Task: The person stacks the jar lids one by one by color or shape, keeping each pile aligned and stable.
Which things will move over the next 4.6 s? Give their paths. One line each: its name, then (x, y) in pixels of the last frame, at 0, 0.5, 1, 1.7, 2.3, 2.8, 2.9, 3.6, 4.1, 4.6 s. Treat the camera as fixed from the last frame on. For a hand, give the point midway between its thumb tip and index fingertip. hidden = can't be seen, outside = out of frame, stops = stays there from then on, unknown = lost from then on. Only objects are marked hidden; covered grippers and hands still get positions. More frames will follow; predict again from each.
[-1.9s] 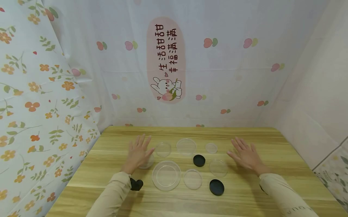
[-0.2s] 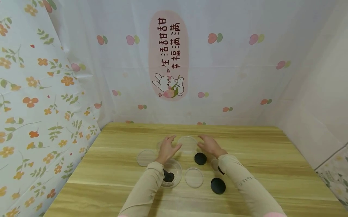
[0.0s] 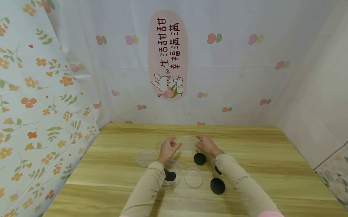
large clear plastic lid: (187, 145) (187, 145) (187, 145) (186, 146) (187, 145) (186, 142) (185, 142) (184, 147) (181, 155) (174, 161)
left hand: (180, 140) (181, 144) (181, 146) (181, 147) (180, 145) (179, 140) (178, 140) (176, 145) (171, 151) (165, 157)
right hand: (198, 141) (196, 139) (195, 141) (196, 144) (197, 141) (197, 138) (196, 138) (195, 143) (192, 150) (185, 153)

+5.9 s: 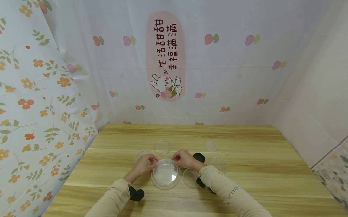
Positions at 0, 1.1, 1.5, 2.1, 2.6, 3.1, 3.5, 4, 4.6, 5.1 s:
small clear plastic lid: (162, 148) (162, 148) (162, 148) (162, 148) (162, 148) (162, 148) (161, 147) (163, 147) (166, 148) (169, 149)
left hand: (159, 165) (158, 166) (159, 165) (159, 164) (159, 161) (158, 150) (156, 146) (157, 147) (162, 148) (163, 149)
right hand: (175, 163) (177, 162) (177, 162) (177, 161) (177, 158) (175, 149) (171, 147) (172, 147) (176, 147) (178, 148)

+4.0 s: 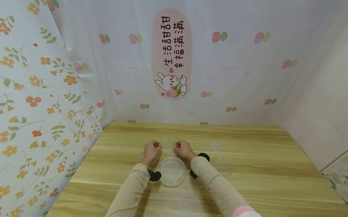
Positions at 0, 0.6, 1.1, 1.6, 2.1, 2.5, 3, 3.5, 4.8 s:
small clear plastic lid: (168, 146) (172, 148) (174, 148) (174, 148) (173, 145) (174, 145) (175, 150) (173, 159) (172, 167)
left hand: (162, 146) (166, 147) (167, 148) (168, 147) (167, 144) (168, 144) (169, 149) (167, 155) (166, 163)
right hand: (176, 146) (180, 146) (182, 147) (182, 147) (182, 143) (184, 144) (185, 149) (182, 154) (180, 161)

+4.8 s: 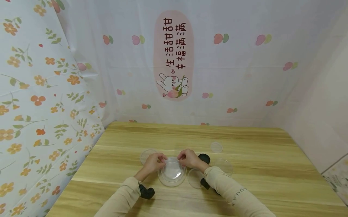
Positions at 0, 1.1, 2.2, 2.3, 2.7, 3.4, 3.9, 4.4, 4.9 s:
small clear plastic lid: (147, 156) (147, 156) (147, 156) (147, 156) (147, 156) (149, 157) (150, 157) (156, 154) (163, 153)
left hand: (167, 163) (167, 162) (162, 156) (161, 156) (153, 151) (141, 152) (143, 156) (149, 154) (156, 153)
right hand: (180, 162) (180, 160) (175, 155) (173, 155) (164, 153) (160, 153) (160, 153) (166, 150) (172, 150)

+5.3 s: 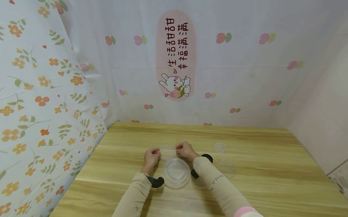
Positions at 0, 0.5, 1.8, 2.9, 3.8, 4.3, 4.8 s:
small clear plastic lid: (168, 153) (170, 152) (176, 152) (177, 166) stops
left hand: (161, 153) (163, 152) (169, 151) (171, 161) (171, 163) (172, 161) (175, 156)
right hand: (177, 151) (179, 149) (186, 149) (186, 159) (185, 162) (190, 158) (201, 155)

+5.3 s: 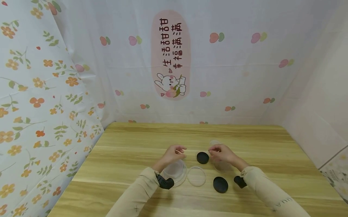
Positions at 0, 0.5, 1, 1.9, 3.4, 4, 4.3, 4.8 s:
clear plastic lid: (221, 165) (221, 165) (221, 165) (226, 164) (224, 163) (221, 160) (217, 157) (206, 155)
left hand: (188, 153) (209, 156) (216, 160) (221, 162) (218, 161) (214, 155) (210, 152) (200, 148)
right hand: (211, 151) (223, 152) (230, 157) (234, 163) (233, 160) (228, 154) (224, 152) (214, 150)

